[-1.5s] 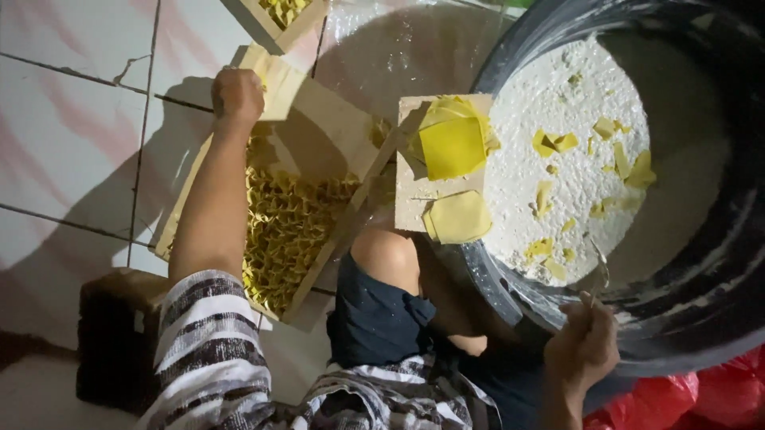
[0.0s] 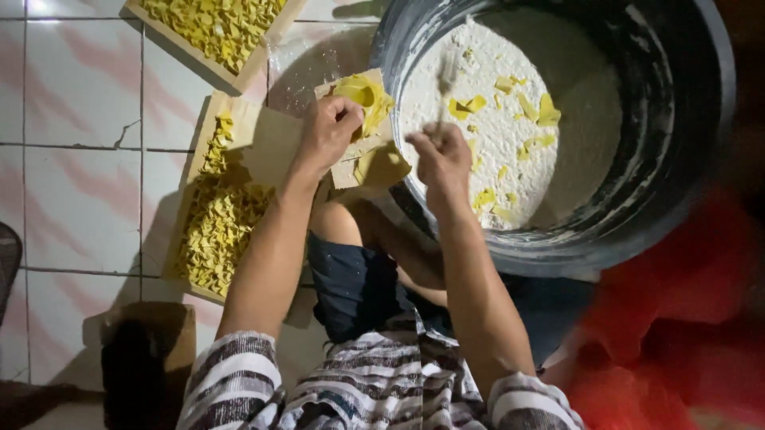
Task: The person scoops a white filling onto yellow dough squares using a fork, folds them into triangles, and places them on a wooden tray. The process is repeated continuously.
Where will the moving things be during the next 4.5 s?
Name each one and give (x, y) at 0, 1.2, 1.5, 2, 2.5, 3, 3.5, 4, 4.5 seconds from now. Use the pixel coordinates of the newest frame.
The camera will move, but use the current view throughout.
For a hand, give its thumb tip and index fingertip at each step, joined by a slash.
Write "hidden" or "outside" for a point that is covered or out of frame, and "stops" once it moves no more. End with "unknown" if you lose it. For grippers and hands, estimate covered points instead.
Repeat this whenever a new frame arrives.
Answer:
metal fork: (443, 93) (447, 127) (441, 124) (443, 119) (431, 121) (431, 116) (474, 115) (503, 217) (497, 215)
yellow dough square: (355, 96) (386, 152) (383, 152) (385, 153) (392, 161) (341, 150) (330, 157) (398, 164) (393, 165)
left hand: (360, 113)/(362, 121) (393, 169)/(391, 172) (397, 172)/(401, 170) (400, 174)/(402, 171) (383, 166)/(384, 170) (311, 138)/(325, 143) (335, 148)/(323, 141) (383, 150)/(392, 145) (383, 149)/(389, 150)
right hand: (416, 135)/(430, 128) (424, 171)/(435, 161) (406, 171)/(424, 160) (408, 170)/(426, 155) (405, 165)/(418, 153) (399, 164)/(415, 154) (478, 160)/(469, 147) (523, 217)/(523, 222) (523, 226)/(510, 214)

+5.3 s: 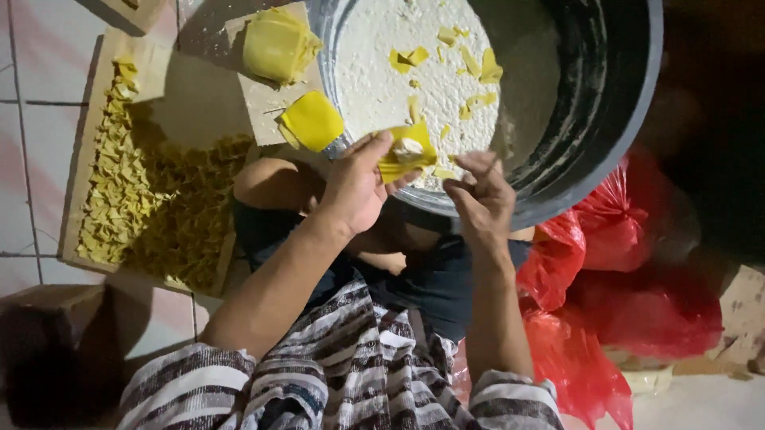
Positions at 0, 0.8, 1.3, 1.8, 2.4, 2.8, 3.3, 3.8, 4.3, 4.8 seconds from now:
metal fork: hidden (492, 173) (435, 141) (482, 144) (480, 143) (474, 147) (452, 147) (434, 148) (438, 176) (418, 161)
yellow dough square: (406, 150) (427, 192) (384, 196) (136, 63) (127, 54) (122, 49) stops
yellow dough square: (313, 119) (313, 119) (313, 119) (313, 119) (313, 119) (313, 119) (321, 115) (238, 94) (270, 114) (323, 127)
left hand: (387, 126)/(405, 133) (420, 191)/(419, 193) (373, 189)/(395, 180) (133, 66)/(134, 61) (124, 55)/(125, 55) (195, 43)/(204, 53) (326, 139)/(317, 143) (216, 88)/(222, 90) (245, 97)/(255, 90) (301, 102)/(316, 104)
right hand: (448, 181)/(458, 158) (433, 186)/(447, 168) (387, 195)/(414, 153) (447, 177)/(463, 161) (448, 180)/(458, 157) (440, 176)/(458, 161) (437, 177)/(459, 156) (452, 168)/(446, 155) (454, 186)/(458, 186) (443, 175)/(431, 167)

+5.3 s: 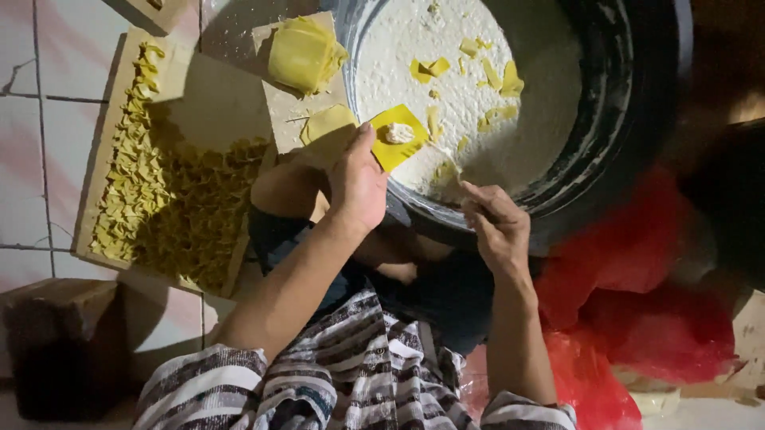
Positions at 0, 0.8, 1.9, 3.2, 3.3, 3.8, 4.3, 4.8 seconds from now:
metal fork: (451, 164) (496, 178) (515, 207) (471, 154) (469, 156) (448, 131) outside (481, 156)
yellow dough square: (397, 135) (428, 182) (414, 229) hidden hidden hidden hidden hidden
left hand: (373, 120)/(383, 119) (411, 157)/(426, 165) (408, 230)/(405, 224) (165, 141)/(160, 125) (161, 133)/(151, 143) (167, 133)/(158, 129) (286, 79)/(285, 63) (316, 111)/(313, 104)
right hand: (462, 208)/(465, 184) (450, 206)/(461, 188) (418, 224)/(445, 187) (449, 188)/(461, 175) (445, 187)/(454, 179) (441, 162)/(444, 140) (435, 47)/(414, 6) (481, 198)/(475, 175)

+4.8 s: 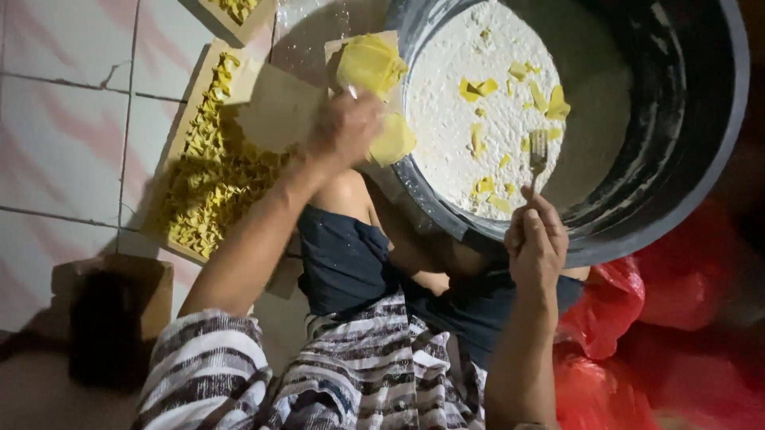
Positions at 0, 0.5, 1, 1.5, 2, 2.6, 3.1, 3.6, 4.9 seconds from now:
metal fork: (535, 170) (533, 168) (541, 165) (519, 210) (519, 203) (521, 190) (507, 212) (490, 190) (546, 221)
pale yellow dough square: (392, 139) (396, 132) (384, 131) (419, 165) (438, 162) (460, 154) (458, 156) (467, 163) (466, 227)
left hand: (380, 117)/(378, 110) (386, 138)/(385, 144) (383, 122)/(383, 114) (409, 147)/(411, 156) (424, 138)/(437, 144) (440, 131)/(454, 135) (446, 126)/(456, 138) (442, 139)/(453, 149) (461, 232)/(464, 216)
right hand: (533, 210)/(527, 188) (532, 211)/(526, 186) (564, 201)/(554, 178) (550, 215)/(548, 219) (544, 216)/(532, 205) (545, 217)/(538, 205) (525, 210)/(522, 209) (506, 224)/(511, 203) (470, 234)/(501, 198)

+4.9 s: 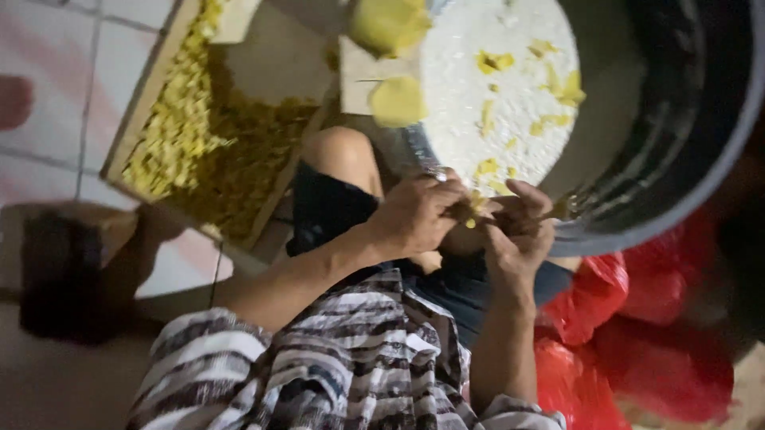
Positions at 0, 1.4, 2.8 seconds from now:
metal fork: (557, 210) (545, 161) (508, 189)
left hand: (467, 213)/(475, 197) (251, 98)/(248, 114) (400, 86)/(396, 91)
right hand: (476, 216)/(513, 182) (505, 197)/(536, 173) (535, 197)/(524, 199)

